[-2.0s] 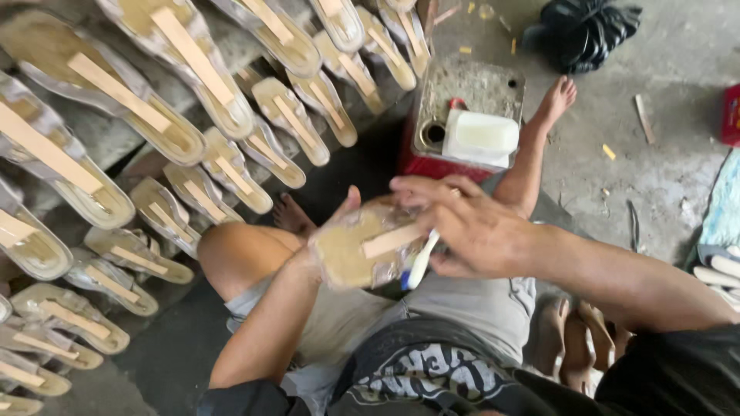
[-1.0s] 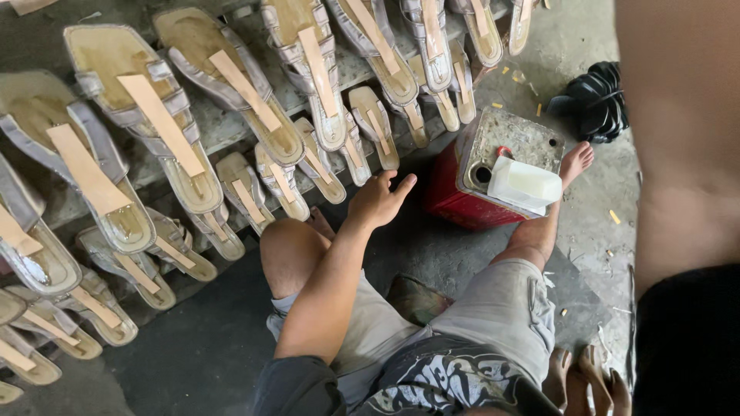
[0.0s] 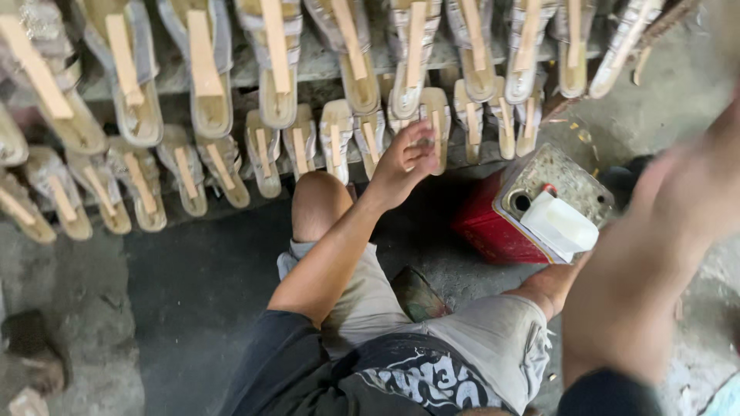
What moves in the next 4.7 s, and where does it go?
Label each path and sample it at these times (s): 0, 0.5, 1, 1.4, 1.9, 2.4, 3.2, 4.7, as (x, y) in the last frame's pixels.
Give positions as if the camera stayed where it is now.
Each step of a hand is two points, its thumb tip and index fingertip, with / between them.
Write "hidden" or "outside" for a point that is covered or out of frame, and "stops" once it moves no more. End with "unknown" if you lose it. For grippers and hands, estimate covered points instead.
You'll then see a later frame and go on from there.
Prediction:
white and blue toothbrush: hidden (522, 262) (545, 259) (564, 256) (496, 296) (498, 301) (501, 318) (508, 305)
tan-soled sandal with wide lilac band: hidden (422, 268) (460, 274) (451, 252) (475, 260) (486, 269) (491, 282) (491, 321)
left hand: (437, 159)/(429, 118) (388, 220)/(419, 225) (460, 307)/(446, 242) (460, 290)/(438, 238) (474, 308)/(472, 276) (479, 317)/(477, 283) (484, 323)/(483, 263) (477, 320)/(484, 263)
right hand: (711, 120)/outside (514, 278)/(531, 270) unknown

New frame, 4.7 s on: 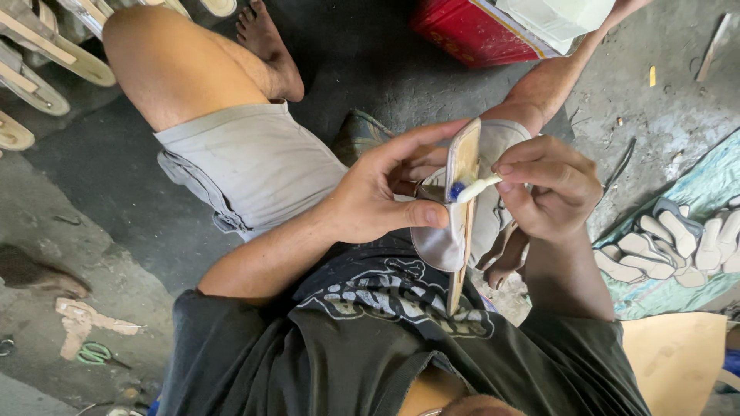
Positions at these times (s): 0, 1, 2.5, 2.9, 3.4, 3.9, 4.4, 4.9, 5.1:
white and blue toothbrush: (491, 181) hidden (502, 148) (519, 133) (483, 181) (486, 182) (481, 185) (534, 256) (521, 243)
tan-soled sandal with wide lilac band: (460, 217) (410, 157) (454, 200) (457, 198) (438, 147) (424, 123) (420, 121) (405, 98) (468, 112)
left hand: (439, 222)/(458, 126) (389, 144)/(386, 87) (446, 205)/(446, 116) (448, 202)/(448, 117) (430, 157)/(387, 78) (424, 149)/(358, 73) (419, 140)/(352, 69) (402, 113)/(344, 54) (448, 126)/(397, 37)
right hand: (499, 175)/(509, 172) (639, 35)/(640, 37) (510, 150)/(513, 142) (522, 140)/(528, 131) (489, 179)/(495, 174) (495, 186)/(500, 177) (484, 187)/(494, 181) (472, 249)/(503, 218) (503, 201)/(528, 200)

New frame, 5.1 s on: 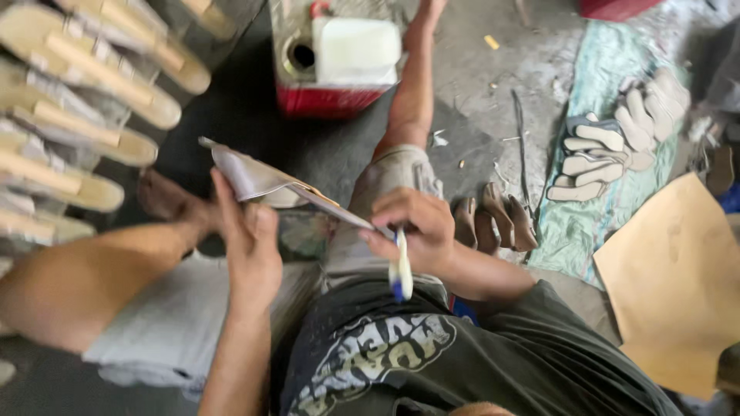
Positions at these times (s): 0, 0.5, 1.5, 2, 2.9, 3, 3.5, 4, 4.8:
white and blue toothbrush: (401, 257) (414, 146) (385, 87) (324, 218) (334, 240) (333, 222) (338, 209) (340, 159) (332, 208)
tan-soled sandal with wide lilac band: (289, 191) (321, 189) (236, 205) (265, 204) (277, 209) (293, 220) (312, 230) (303, 240) (278, 247)
left hand: (281, 210)/(200, 174) (331, 215)/(288, 169) (266, 217)/(213, 210) (295, 227)/(258, 245) (296, 227)/(254, 215) (316, 241)/(267, 215) (334, 275)/(285, 202) (296, 271)/(288, 207) (265, 268)/(252, 210)
right hand: (366, 234)/(383, 220) (401, 186)/(401, 154) (408, 92)/(398, 85) (333, 223)/(325, 215) (341, 237)/(340, 230) (344, 225)/(341, 215) (346, 212)/(345, 204) (350, 168)/(351, 158) (335, 207)/(339, 200)

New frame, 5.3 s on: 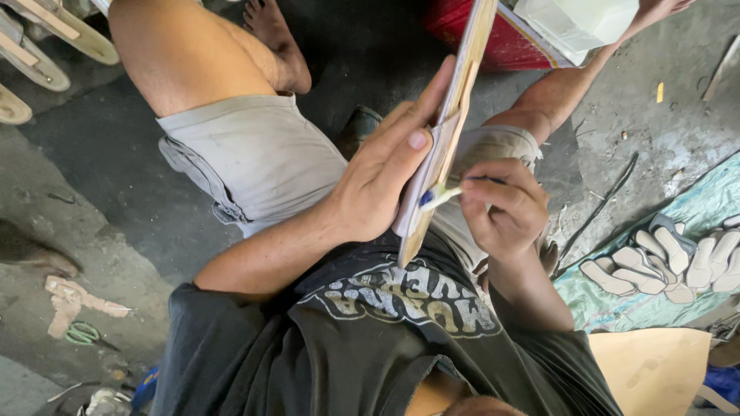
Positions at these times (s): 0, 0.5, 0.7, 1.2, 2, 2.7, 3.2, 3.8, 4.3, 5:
white and blue toothbrush: (457, 191) (480, 157) (467, 158) (523, 115) outside hidden hidden hidden (538, 102) (626, 48)
tan-soled sandal with wide lilac band: (447, 127) (458, 144) (432, 133) (420, 159) outside hidden hidden hidden hidden hidden
tan-soled sandal with three lilac straps: hidden hidden hidden hidden hidden hidden hidden hidden (383, 123) (413, 111)
left hand: (424, 135)/(436, 72) (425, 146)/(447, 94) (404, 110)/(429, 62) (411, 112)/(446, 105) outside/(425, 11) outside outside outside (322, 87)/(356, 35) (422, 163)/(390, 72)
right hand: (464, 186)/(471, 183) (487, 167)/(491, 158) (473, 165)/(481, 162) (521, 121)/(531, 107) (605, 14)/outside unknown

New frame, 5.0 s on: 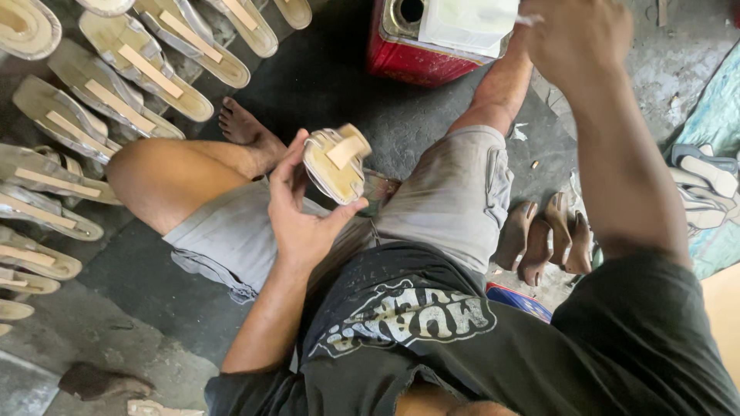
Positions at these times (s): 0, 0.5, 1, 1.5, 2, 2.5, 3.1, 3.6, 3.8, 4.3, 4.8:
white and blue toothbrush: (515, 18) (423, 184) (417, 188) (419, 202) (421, 211) (419, 203) (412, 194) (417, 178) (404, 184) (409, 181) (418, 194)
tan-soled sandal with three lilac straps: (335, 164) (367, 142) (364, 148) (376, 165) (384, 185) (382, 193) (398, 226) (367, 227) (368, 231) (357, 234) (357, 231)
left hand: (364, 201)/(303, 145) (390, 204)/(362, 185) (391, 209)/(362, 186) (394, 221)/(358, 183) (395, 234)/(355, 169) (394, 250)/(354, 161) (386, 262)/(368, 164) (346, 226)/(350, 158) (330, 218)/(343, 153) (321, 210)/(333, 152) (322, 214)/(331, 152)
right hand: (552, 27)/(538, 25) (432, 190)/(427, 178) (428, 191)/(429, 184) (424, 200)/(427, 195) (427, 205)/(432, 198) (426, 197)/(433, 190) (418, 186)/(424, 180) (419, 173)/(428, 168) (408, 177)/(415, 173) (419, 177)/(419, 170) (427, 187)/(428, 182)

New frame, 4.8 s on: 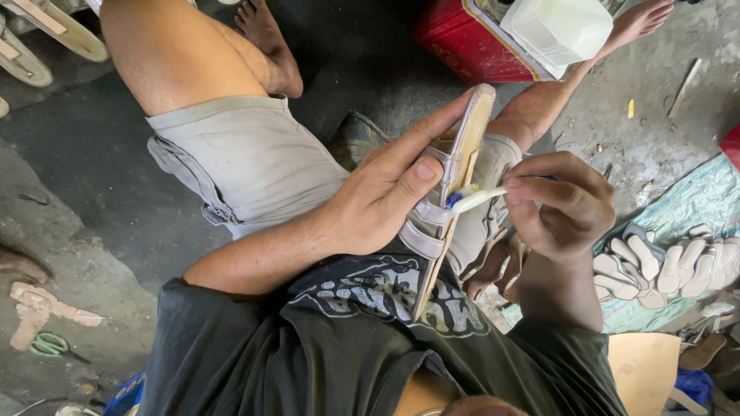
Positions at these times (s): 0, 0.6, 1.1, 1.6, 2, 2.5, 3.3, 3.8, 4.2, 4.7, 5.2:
white and blue toothbrush: (495, 192) (482, 180) (525, 136) (552, 119) (573, 106) (486, 169) (493, 185) (493, 184) (494, 185) (491, 194) (497, 188)
tan-soled sandal with three lilac straps: (451, 202) (438, 206) (397, 161) (417, 166) (433, 168) (453, 185) (450, 186) (455, 179) (455, 169) (448, 157) (448, 154)
left hand: (435, 167)/(457, 106) (408, 150)/(446, 108) (367, 78)/(423, 94) (403, 116)/(414, 90) (423, 134)/(421, 73) (443, 156)/(438, 89) (443, 160)/(438, 94) (443, 157)/(436, 83) (452, 213)/(430, 82) (450, 205)/(411, 73) (448, 202)/(414, 68)
right hand: (507, 189)/(515, 185) (502, 173)/(507, 168) (543, 141)/(544, 139) (609, 48)/(606, 40) (582, 121)/(578, 108) (491, 172)/(499, 165) (504, 180)/(511, 175) (501, 180)/(508, 175) (502, 182)/(511, 180) (501, 191)/(510, 189) (511, 189)/(517, 185)

